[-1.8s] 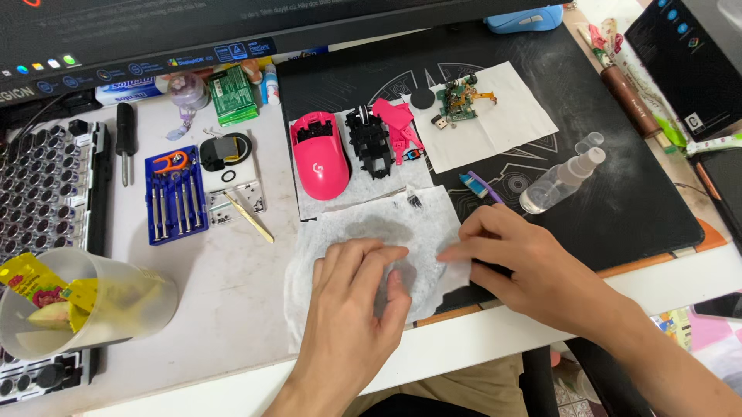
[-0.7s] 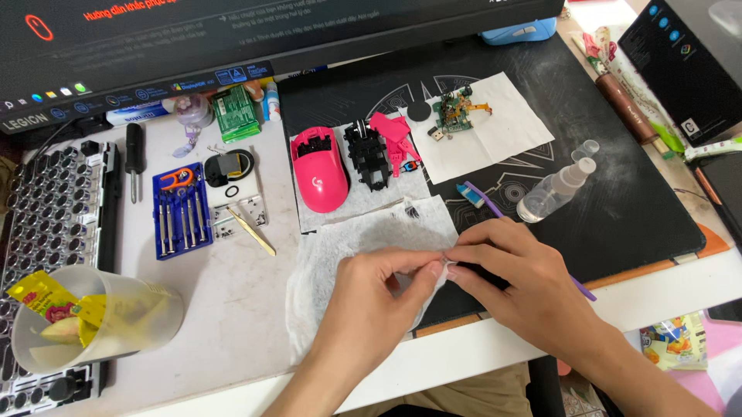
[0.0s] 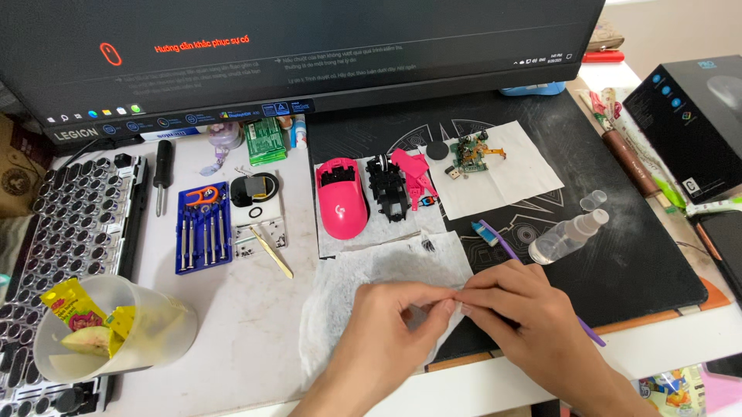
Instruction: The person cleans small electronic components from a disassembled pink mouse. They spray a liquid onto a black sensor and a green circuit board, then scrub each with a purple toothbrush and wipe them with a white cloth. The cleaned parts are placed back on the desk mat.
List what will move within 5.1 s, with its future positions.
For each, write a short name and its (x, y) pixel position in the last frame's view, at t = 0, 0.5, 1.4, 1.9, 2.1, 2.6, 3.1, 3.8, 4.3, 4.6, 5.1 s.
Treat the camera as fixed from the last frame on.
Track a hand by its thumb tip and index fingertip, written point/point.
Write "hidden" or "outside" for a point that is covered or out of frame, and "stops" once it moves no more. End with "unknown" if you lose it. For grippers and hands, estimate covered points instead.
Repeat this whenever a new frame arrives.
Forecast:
small black USB receiver: (452, 171) (452, 171) (452, 171) (452, 171) (452, 171) (445, 207) (435, 263) (422, 287) (423, 292) (425, 296) (424, 307)
clear spray bottle: (566, 239) (566, 239) (566, 239) (566, 239) (566, 239) (566, 239) (566, 239) (474, 332) (490, 335) (487, 344) (479, 352)
stained white cleaning cloth: (383, 307) (385, 305) (402, 310) stops
left hand: (451, 304)/(465, 303) (458, 314)/(460, 303) (396, 225)/(437, 204) (410, 199)/(429, 201) (450, 176)/(453, 159) (451, 170)/(457, 157) (435, 272)/(447, 250) (426, 304)/(431, 279) (428, 312)/(428, 275) (431, 315)/(429, 289) (428, 320)/(425, 299)
right hand: (464, 308)/(456, 303) (466, 307)/(458, 301) (488, 333)/(478, 314) (502, 326)/(495, 309) (508, 316)/(502, 307) (503, 313)/(494, 319) (538, 262)/(625, 206) (459, 344)/(444, 293) (468, 345)/(457, 292) (459, 355)/(457, 297) (457, 362)/(451, 313)

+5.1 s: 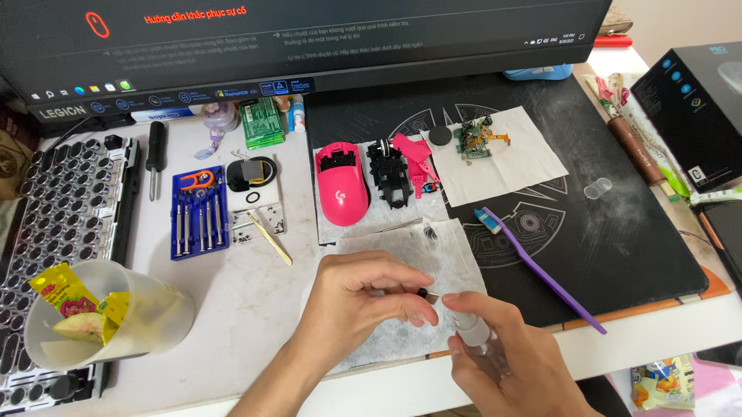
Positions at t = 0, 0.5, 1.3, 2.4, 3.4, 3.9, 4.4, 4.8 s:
small black USB receiver: (428, 297) (428, 292) (423, 291) (415, 285) (417, 290) (404, 274) (365, 266) (371, 270)
clear spray bottle: (481, 342) (510, 331) (611, 214) (598, 217) stops
purple toothbrush: (538, 270) (538, 270) (538, 270) (523, 253) (481, 304) (462, 282) (431, 257) (428, 273)
left hand: (432, 310)/(429, 289) (437, 316)/(432, 285) (438, 310)/(431, 285) (430, 312)/(412, 281) (425, 307)/(420, 280) (415, 297)/(408, 272) (378, 283)/(367, 267) (375, 283)/(371, 266)
right hand: (459, 351)/(453, 302) (475, 334)/(487, 275) (584, 212)/(619, 180) (517, 266)/(526, 242) (480, 312)/(471, 299) (469, 282)/(461, 280) (438, 258)/(425, 256) (438, 261)/(422, 269)

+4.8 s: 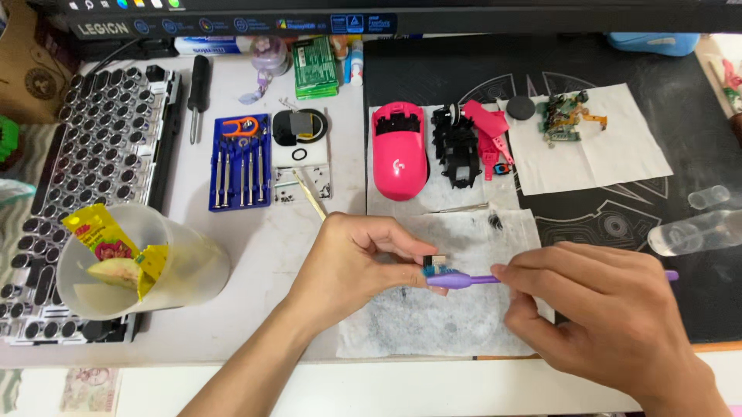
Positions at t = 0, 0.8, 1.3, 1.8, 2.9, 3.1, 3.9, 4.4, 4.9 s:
left hand: (435, 278)/(433, 257) (434, 280)/(428, 260) (431, 281)/(421, 262) (433, 287)/(430, 256) (429, 275)/(439, 252) (431, 273)/(439, 253) (435, 283)/(445, 256) (431, 288)/(447, 259) (434, 290)/(448, 262)
right hand: (522, 267)/(502, 274) (513, 268)/(503, 276) (533, 266)/(511, 276) (530, 266)/(504, 272) (518, 270)/(502, 275) (516, 270)/(501, 274) (518, 280)/(503, 274) (506, 281)/(493, 276) (507, 280)/(494, 276)

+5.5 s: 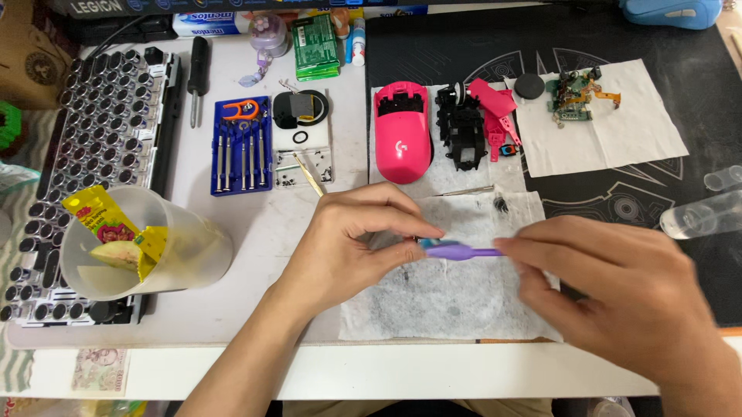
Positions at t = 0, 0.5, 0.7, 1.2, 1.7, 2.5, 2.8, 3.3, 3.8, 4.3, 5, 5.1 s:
small black USB receiver: (422, 241) (429, 236) (431, 243) (447, 236) (428, 231) (439, 206) (471, 185) (529, 176) (533, 219) (529, 221) hidden hidden
purple toothbrush: (501, 251) (529, 240) (514, 252) (520, 251) (505, 241) (504, 258) (496, 263) (534, 253) stops
stained white cleaning cloth: (444, 271) (444, 271) (444, 271) (444, 271) (444, 271) (444, 271) (444, 271) (444, 271) (457, 274) (455, 276) (455, 282) (454, 282)
left hand: (433, 251)/(445, 234) (442, 249)/(446, 226) (439, 250)/(449, 232) (439, 266)/(448, 229) (425, 245)/(437, 164) (433, 218)/(438, 206) (458, 192)/(468, 182) (516, 188)/(528, 167) (520, 231)/(550, 208) (520, 233)/(546, 172) (527, 230)/(511, 231) (522, 228)/(504, 234)
right hand: (521, 257)/(505, 249) (549, 239)/(532, 241) (537, 249)/(519, 249) (542, 248)/(524, 248) (524, 250)/(507, 241) (522, 263)/(511, 260) (494, 274)/(475, 261) (574, 227)/(566, 218) (561, 241)/(549, 227) (547, 218)/(540, 217) (532, 236)/(522, 235) (534, 241)/(522, 239)

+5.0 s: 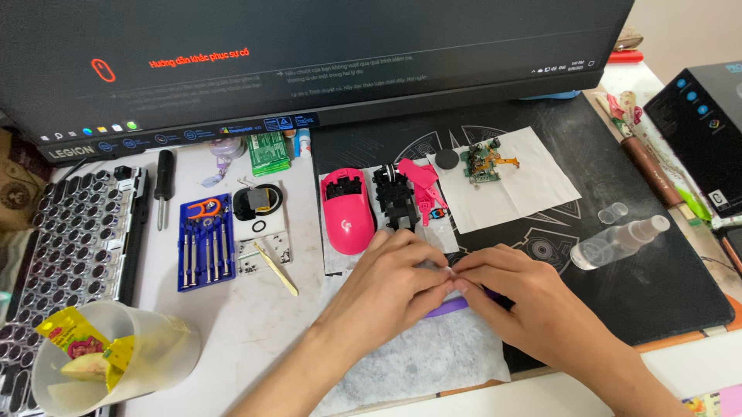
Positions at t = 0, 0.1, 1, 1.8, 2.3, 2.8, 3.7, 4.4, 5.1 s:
small black USB receiver: hidden hidden hidden hidden hidden hidden (454, 279) (471, 266) (460, 246)
left hand: (454, 285)/(445, 286) (451, 283)/(441, 289) (454, 291)/(442, 297) (459, 287)/(449, 284) (456, 285)/(441, 285) (450, 284)/(434, 287) (446, 295)/(442, 283) (447, 297)/(451, 255) (442, 298)/(443, 267)
right hand: (459, 290)/(454, 289) (463, 293)/(455, 292) (470, 292)/(461, 283) (489, 288)/(461, 288) (480, 280)/(456, 287) (479, 289)/(459, 280) (474, 265)/(463, 259) (476, 275)/(452, 256) (475, 256)/(461, 252)

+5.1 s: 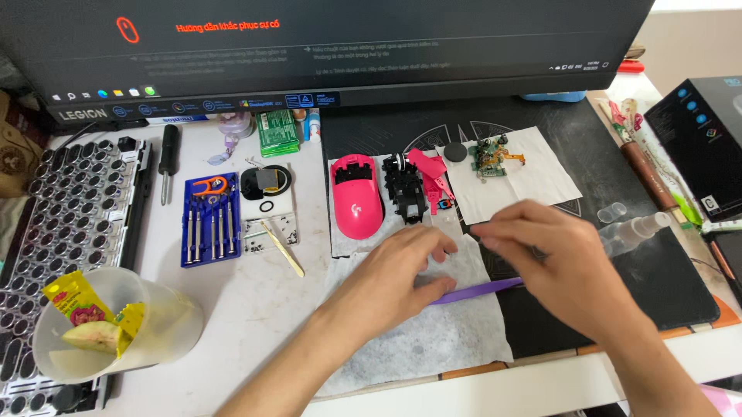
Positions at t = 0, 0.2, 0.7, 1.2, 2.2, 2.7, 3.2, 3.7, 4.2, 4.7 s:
small black USB receiver: (472, 234) (466, 231) (451, 224) (438, 218) stops
left hand: (451, 284)/(453, 254) (454, 278)/(451, 268) (447, 276)/(442, 273) (450, 280)/(441, 282) (475, 343)/(494, 295) (476, 342)/(496, 296) (474, 338)/(483, 299) (474, 338)/(483, 301) (473, 338)/(487, 297) (481, 306)/(483, 273)
right hand: (486, 244)/(472, 240) (477, 218)/(452, 213) (441, 218)/(437, 200) (498, 186)/(485, 179) (501, 168)/(499, 144) (479, 147)/(471, 133) (509, 127)/(490, 113) (501, 138)/(493, 131) (495, 146)/(479, 136) (494, 148)/(482, 132)

